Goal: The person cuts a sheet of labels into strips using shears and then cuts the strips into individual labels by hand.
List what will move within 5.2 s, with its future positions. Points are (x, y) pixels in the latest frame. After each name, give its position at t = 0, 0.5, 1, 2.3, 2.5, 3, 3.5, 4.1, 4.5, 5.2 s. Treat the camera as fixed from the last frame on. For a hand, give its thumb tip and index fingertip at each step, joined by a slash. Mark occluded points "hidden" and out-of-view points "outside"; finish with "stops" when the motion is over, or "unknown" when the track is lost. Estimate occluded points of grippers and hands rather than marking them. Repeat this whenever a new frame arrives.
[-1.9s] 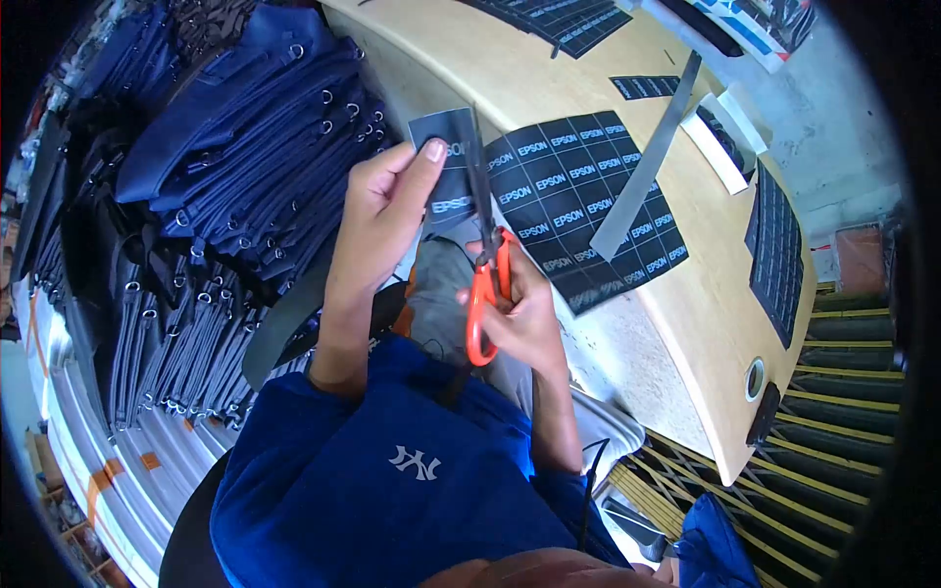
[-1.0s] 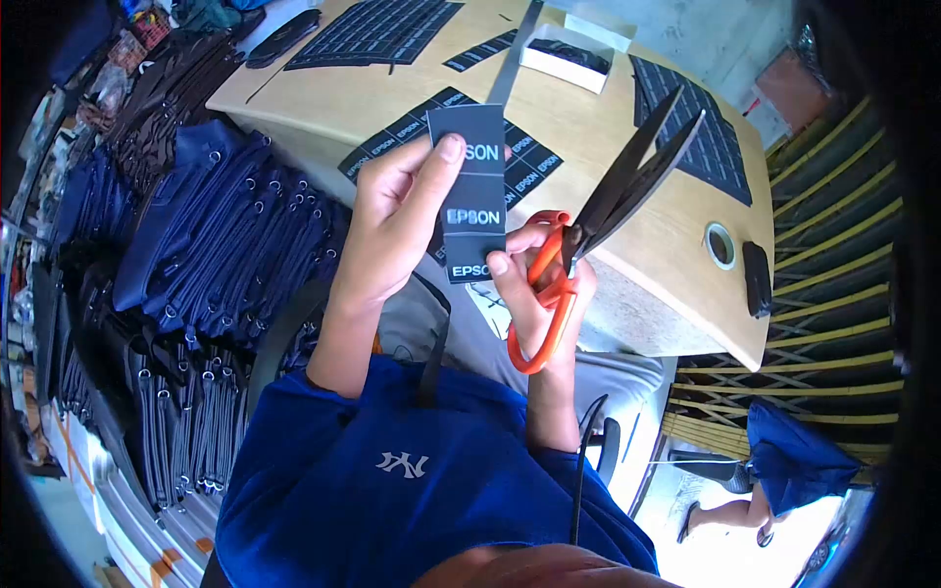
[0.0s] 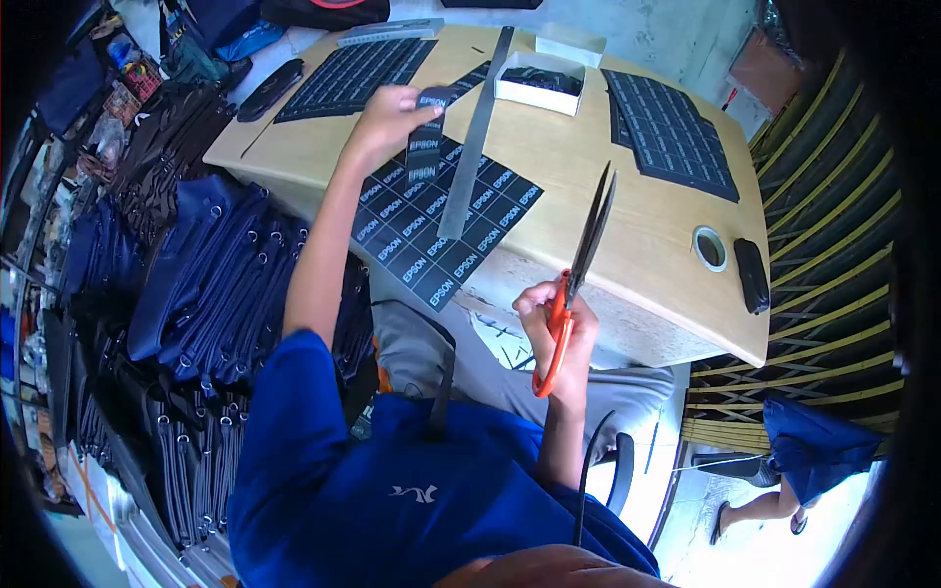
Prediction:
black EPSON label strip: (425, 144) (444, 96) (452, 105) (454, 103) (455, 107) (449, 86) (438, 86) (433, 86) (435, 87) (442, 84)
left hand: (440, 113)/(431, 115) (444, 76)/(430, 57) (470, 86)/(470, 78) (481, 80)/(486, 70) (481, 80)/(484, 69) (483, 78)/(489, 66) (477, 77)/(487, 66) (480, 76)/(490, 60) (482, 77)/(488, 70) (387, 103)/(388, 78)
right hand: (518, 300)/(528, 296) (534, 302)/(542, 300) (531, 302)/(539, 300) (543, 299)/(552, 298) (542, 300)/(552, 299) (543, 301)/(552, 300) (544, 301)/(552, 300) (545, 301)/(554, 300) (542, 300)/(551, 299) (520, 314)/(531, 296)

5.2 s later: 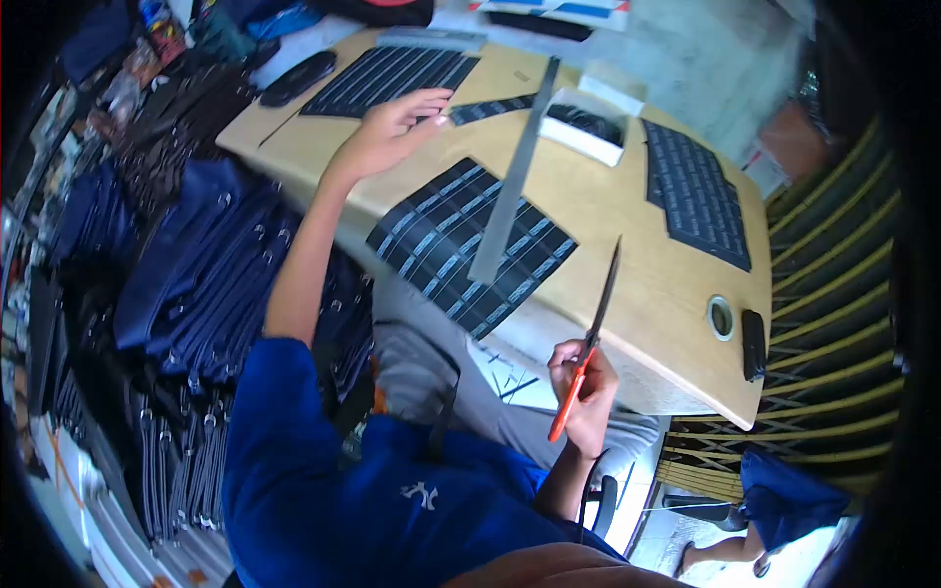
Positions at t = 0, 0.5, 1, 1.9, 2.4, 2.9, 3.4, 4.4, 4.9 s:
orange-handled shears: (590, 343) (549, 275) (481, 222) (504, 243) (499, 402) (476, 385) (463, 369) stops
left hand: (439, 126)/(443, 97) (426, 303)/(427, 292) (448, 308)/(445, 305) (419, 289)/(421, 279) (425, 306)/(424, 302) stops
right hand: (547, 370)/(559, 354) (514, 284)/(534, 273) (494, 243)/(506, 227) (481, 263)/(512, 249) (482, 452)/(489, 433) (480, 418)/(493, 434) (468, 397)/(474, 423) (474, 391)/(453, 399) (473, 390)/(470, 419)

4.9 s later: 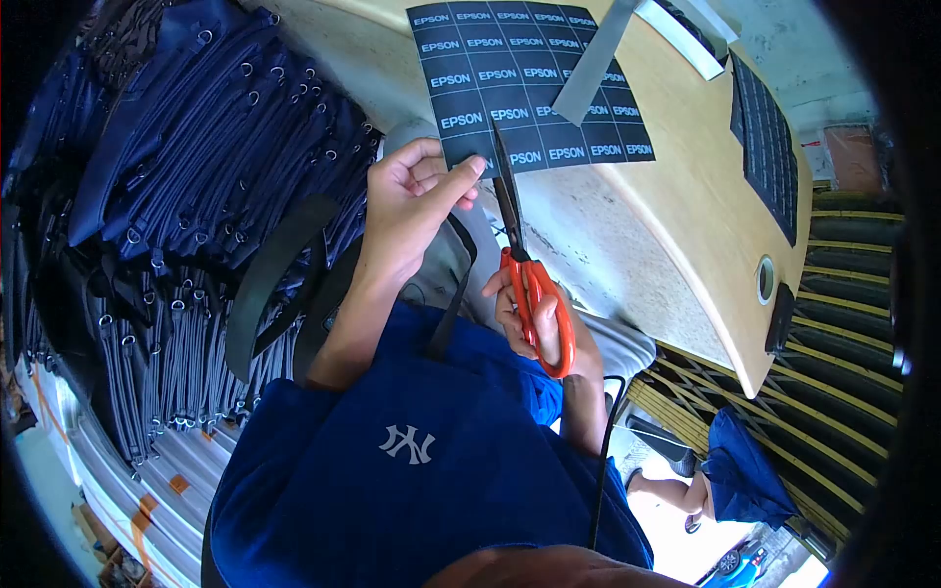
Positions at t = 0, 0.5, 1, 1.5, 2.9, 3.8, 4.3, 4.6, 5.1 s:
orange-handled shears: (519, 253) (514, 252) (516, 253) (515, 254) (508, 251) (502, 225) (501, 208) stops
right hand: (545, 295)/(514, 323) (540, 299)/(506, 318) (542, 298)/(506, 320) (532, 278)/(488, 298) (509, 274)/(497, 310) (519, 250)/(482, 279) (514, 224)/(488, 267) (508, 216)/(493, 271) (499, 215)/(492, 273)

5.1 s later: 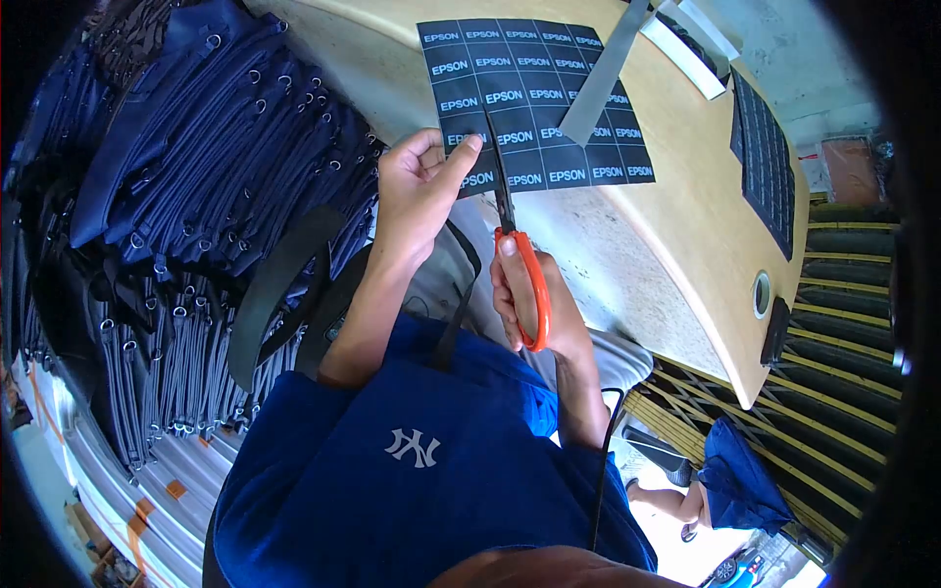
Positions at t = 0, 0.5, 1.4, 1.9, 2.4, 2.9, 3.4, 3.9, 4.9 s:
orange-handled shears: (507, 226) (506, 232) (504, 196) (507, 190) (506, 188) (501, 193) (504, 211) (510, 178) (500, 136)
left hand: (477, 141)/(477, 147) (460, 92)/(457, 116) (466, 98)/(460, 129) (468, 100)/(460, 129) (466, 96)/(462, 124) (452, 57)/(451, 87) (455, 46)/(457, 62) (460, 43)/(462, 54) unknown
right hand: (511, 237)/(501, 291) (508, 254)/(496, 291) (512, 211)/(484, 255) (509, 198)/(496, 252) (499, 200)/(499, 259) (508, 201)/(498, 261) (518, 243)/(496, 277) (541, 185)/(492, 241) (510, 135)/(493, 213)

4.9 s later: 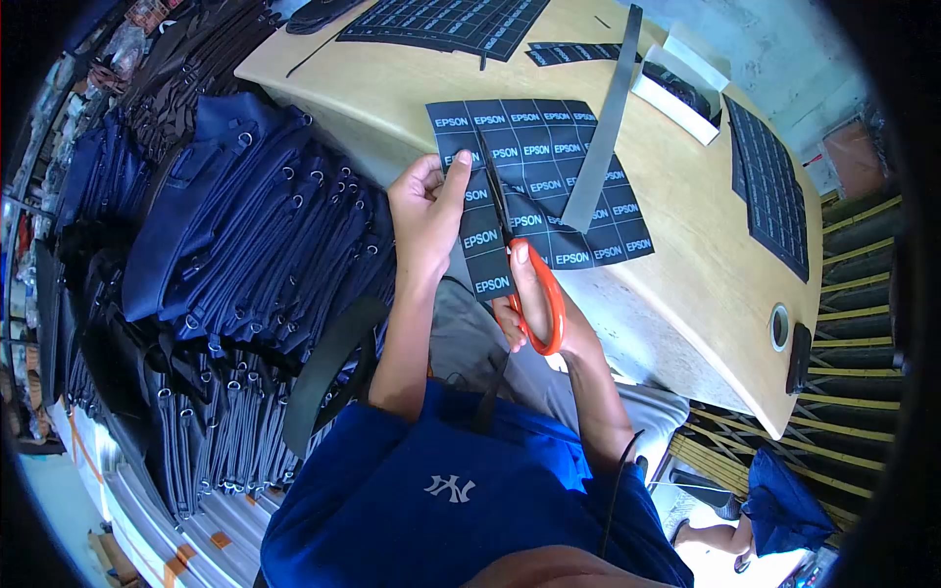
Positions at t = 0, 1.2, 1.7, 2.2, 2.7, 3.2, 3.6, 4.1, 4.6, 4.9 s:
orange-handled shears: (509, 240) (506, 233) (508, 230) (500, 216) (496, 208) (495, 207) (493, 213) (492, 203) (491, 200) (510, 212)
black EPSON label sheet: hidden (541, 182) (539, 182) (542, 181) (540, 180) (539, 179) (543, 182) (548, 179) (554, 179) (562, 185)
black EPSON label strip: hidden hidden hidden hidden hidden hidden hidden hidden (462, 210) (453, 192)
right hand: (516, 241)/(510, 306) (511, 239)/(510, 308) (512, 243)/(507, 293) (503, 220)/(499, 279) (499, 209)/(490, 272) (497, 211)/(497, 276) (498, 212)/(490, 273) (495, 204)/(491, 268) (492, 201)/(502, 273) (526, 224)/(487, 272)

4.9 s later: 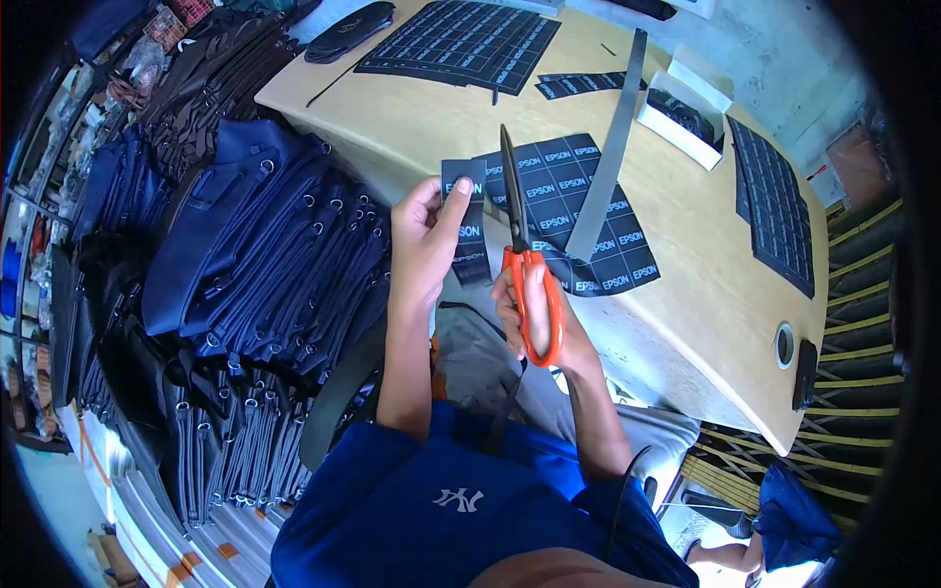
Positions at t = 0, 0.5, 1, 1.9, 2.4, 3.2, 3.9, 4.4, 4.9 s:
orange-handled shears: (520, 247) (583, 342) (617, 364) (675, 365) (689, 342) (714, 362) (714, 364) (699, 376) (630, 304)
black EPSON label strip: (468, 228) (583, 314) (651, 358) (679, 362) (634, 150) (585, 85) (596, 91) (631, 104) (629, 127)
left hand: (470, 179)/(475, 189) (567, 264)/(561, 267) (623, 289)/(615, 298) (661, 271)/(665, 286) (627, 108)/(635, 114) (606, 94)/(609, 85) (617, 92)/(611, 82) (621, 114)/(611, 91) (534, 270)/(541, 269)
right hand: (535, 259)/(499, 302) (585, 394)/(545, 372) (625, 395)/(577, 395) (617, 383)/(633, 376) (649, 363)/(656, 347) (682, 375)/(682, 370) (680, 376)/(680, 372) (665, 419)/(659, 375) (605, 330)/(641, 307)

